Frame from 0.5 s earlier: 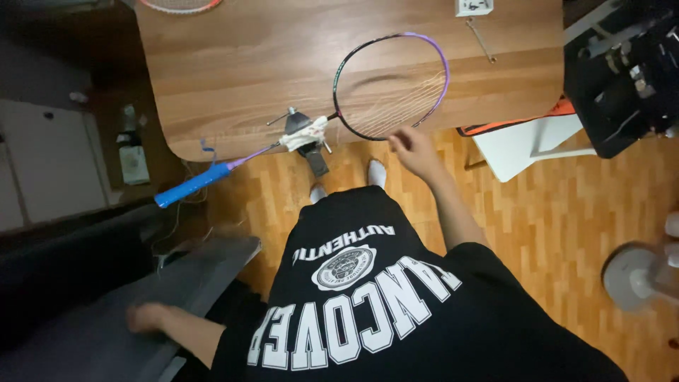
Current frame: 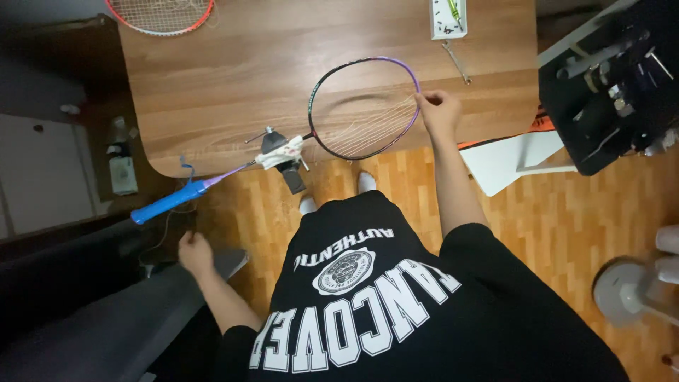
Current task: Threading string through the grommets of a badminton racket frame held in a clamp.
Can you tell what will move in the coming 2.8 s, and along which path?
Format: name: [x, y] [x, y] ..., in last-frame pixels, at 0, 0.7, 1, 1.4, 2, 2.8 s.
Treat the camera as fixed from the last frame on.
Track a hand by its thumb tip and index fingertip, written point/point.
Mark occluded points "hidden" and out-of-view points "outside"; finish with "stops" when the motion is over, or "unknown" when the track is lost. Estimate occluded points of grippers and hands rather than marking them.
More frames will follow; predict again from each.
thin white racket string: [416, 99] [451, 90] [471, 99] [442, 123] [423, 134] [438, 119]
left hand: [196, 233]/[191, 231] [328, 192]/[326, 193] [376, 181]/[372, 183] [402, 105]/[406, 105] [438, 147]/[450, 135] [386, 164]/[361, 152]
right hand: [418, 95]/[422, 95] [485, 83]/[476, 82] [540, 98]/[535, 99] [501, 140]/[492, 145] [492, 143]/[478, 140] [519, 150]/[519, 139]

